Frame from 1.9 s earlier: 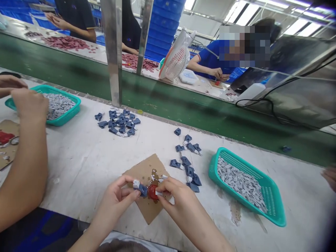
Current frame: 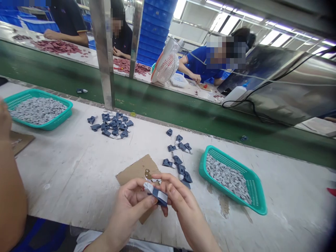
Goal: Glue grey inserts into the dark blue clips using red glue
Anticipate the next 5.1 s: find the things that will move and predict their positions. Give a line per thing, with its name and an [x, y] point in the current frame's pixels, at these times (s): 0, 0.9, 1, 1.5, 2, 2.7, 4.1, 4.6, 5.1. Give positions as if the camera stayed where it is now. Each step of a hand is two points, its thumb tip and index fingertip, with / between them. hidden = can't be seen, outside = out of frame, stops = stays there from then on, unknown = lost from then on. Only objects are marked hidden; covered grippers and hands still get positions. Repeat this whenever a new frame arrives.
dark blue clip: [158, 195] [204, 157] [185, 135] [158, 108] [149, 106] stops
dark blue clip: [169, 132] [169, 132] [169, 132] [169, 132] [170, 134] [165, 143] [136, 194] [142, 194] [148, 193]
small grey insert: hidden hidden hidden hidden hidden [216, 167] [152, 192] [155, 189] [153, 193]
left hand: [159, 194]/[155, 191] [175, 159]/[171, 155] [163, 136]/[160, 131] [149, 109]/[148, 108] [174, 132]/[172, 132] [168, 145]/[168, 145] [135, 194]/[131, 190] [140, 195]/[138, 190] [149, 194]/[146, 190]
right hand: [164, 182]/[152, 177] [219, 171]/[199, 170] [227, 165]/[217, 164] [218, 164]/[214, 162] [218, 165]/[213, 166] [220, 169]/[215, 168] [154, 193]/[148, 194] [155, 190]/[153, 191] [154, 194]/[153, 196]

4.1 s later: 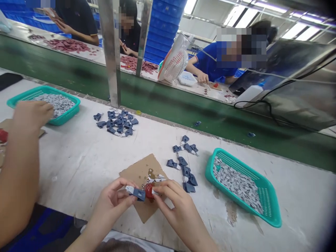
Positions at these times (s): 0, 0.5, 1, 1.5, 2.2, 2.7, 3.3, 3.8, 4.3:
dark blue clip: [138, 193] [144, 193] [150, 193] [156, 197] [166, 187] [153, 118] [149, 108] [130, 99] [130, 99]
dark blue clip: [197, 123] [197, 123] [197, 123] [197, 123] [197, 123] [197, 123] [177, 112] [165, 105] [164, 146]
small grey insert: [154, 192] [157, 189] [155, 194] [161, 199] hidden hidden hidden hidden hidden
left hand: [137, 193]/[133, 189] [142, 194]/[140, 189] [151, 194]/[148, 190] [157, 197]/[152, 192] [168, 188]/[162, 185] [156, 118]/[153, 115] [154, 109]/[152, 108] [158, 109]/[158, 106] [163, 148]/[159, 144]
right hand: [156, 193]/[151, 194] [158, 190]/[156, 191] [157, 195]/[155, 196] [166, 185]/[154, 179] [168, 178]/[156, 175] [213, 174]/[199, 169] [227, 171]/[222, 174] [225, 173]/[219, 174] [212, 174]/[213, 172]

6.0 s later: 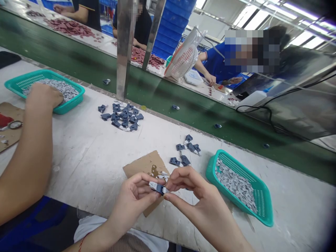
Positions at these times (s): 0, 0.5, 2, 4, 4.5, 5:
dark blue clip: [158, 188] [160, 190] [169, 184] [144, 131] stops
dark blue clip: [175, 107] [175, 107] [175, 107] [171, 95] hidden hidden
dark blue clip: [218, 126] [218, 126] [218, 126] [218, 126] [250, 104] hidden
dark blue clip: [267, 146] [267, 146] [267, 146] [267, 146] [267, 146] [257, 125]
left hand: [163, 190]/[158, 184] [164, 194]/[158, 187] [177, 187]/[171, 182] [167, 98]/[164, 99] [201, 112]/[203, 109] [211, 126]/[212, 123]
right hand: [167, 189]/[169, 179] [168, 193]/[166, 187] [174, 175]/[163, 171] unknown

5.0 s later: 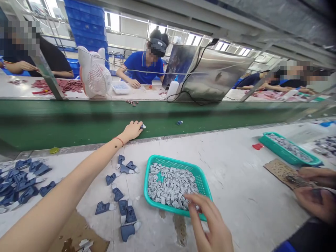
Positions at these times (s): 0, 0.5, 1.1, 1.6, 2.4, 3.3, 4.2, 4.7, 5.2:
dark blue clip: [142, 127] [132, 156] [132, 152] stops
small grey insert: hidden hidden [141, 225] outside outside outside outside outside hidden
left hand: [141, 130]/[142, 126] [126, 158]/[133, 156] [108, 219]/[114, 220] outside outside outside outside outside outside
right hand: [188, 198]/[180, 193] [175, 186]/[173, 189] [143, 223]/[144, 223] outside outside outside outside outside outside

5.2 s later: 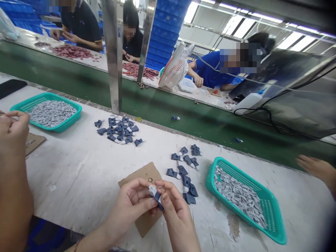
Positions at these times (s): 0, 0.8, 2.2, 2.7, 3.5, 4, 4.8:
dark blue clip: [158, 197] [146, 104] [136, 106] [136, 106] [136, 106] hidden hidden
dark blue clip: [175, 118] [175, 118] [166, 157] [137, 206] [142, 215] [137, 214] [131, 213]
small grey insert: hidden hidden [223, 184] [202, 206] [192, 220] [193, 221] [181, 215]
left hand: [159, 196]/[154, 189] [151, 109]/[150, 106] [164, 158]/[163, 152] [139, 204]/[139, 194] [145, 213]/[143, 204] [139, 211]/[139, 202] [135, 216]/[131, 203]
right hand: [165, 188]/[155, 183] [228, 183]/[221, 183] [225, 185]/[222, 185] [206, 211]/[204, 207] [196, 229]/[193, 223] [196, 228]/[194, 219] [181, 215]/[182, 216]

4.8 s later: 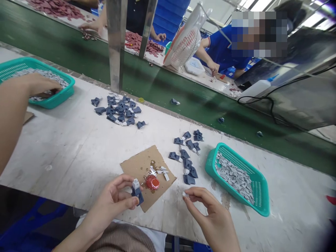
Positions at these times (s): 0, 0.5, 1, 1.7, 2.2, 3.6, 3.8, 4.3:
dark blue clip: [138, 193] [136, 193] [145, 195] [163, 194] [179, 100] [176, 80] stops
dark blue clip: [175, 102] [175, 102] [175, 102] [175, 102] [175, 102] hidden hidden [197, 122]
dark blue clip: [222, 120] [222, 120] [222, 120] [222, 120] [222, 120] [184, 99] [184, 101] [188, 124]
small grey insert: [184, 194] [155, 183] [155, 195] hidden hidden hidden hidden hidden
left hand: [141, 196]/[135, 183] [142, 197]/[139, 189] [152, 197]/[149, 190] [164, 196]/[159, 187] [165, 106]/[165, 103] [182, 102]/[176, 100] [182, 105]/[178, 105] [186, 128]/[183, 122]
right hand: [184, 195]/[184, 195] [157, 182]/[154, 185] [155, 195]/[153, 194] [163, 182]/[152, 178] [234, 172]/[218, 167] [226, 165]/[222, 165] [233, 166]/[227, 165] [215, 195]/[209, 197]

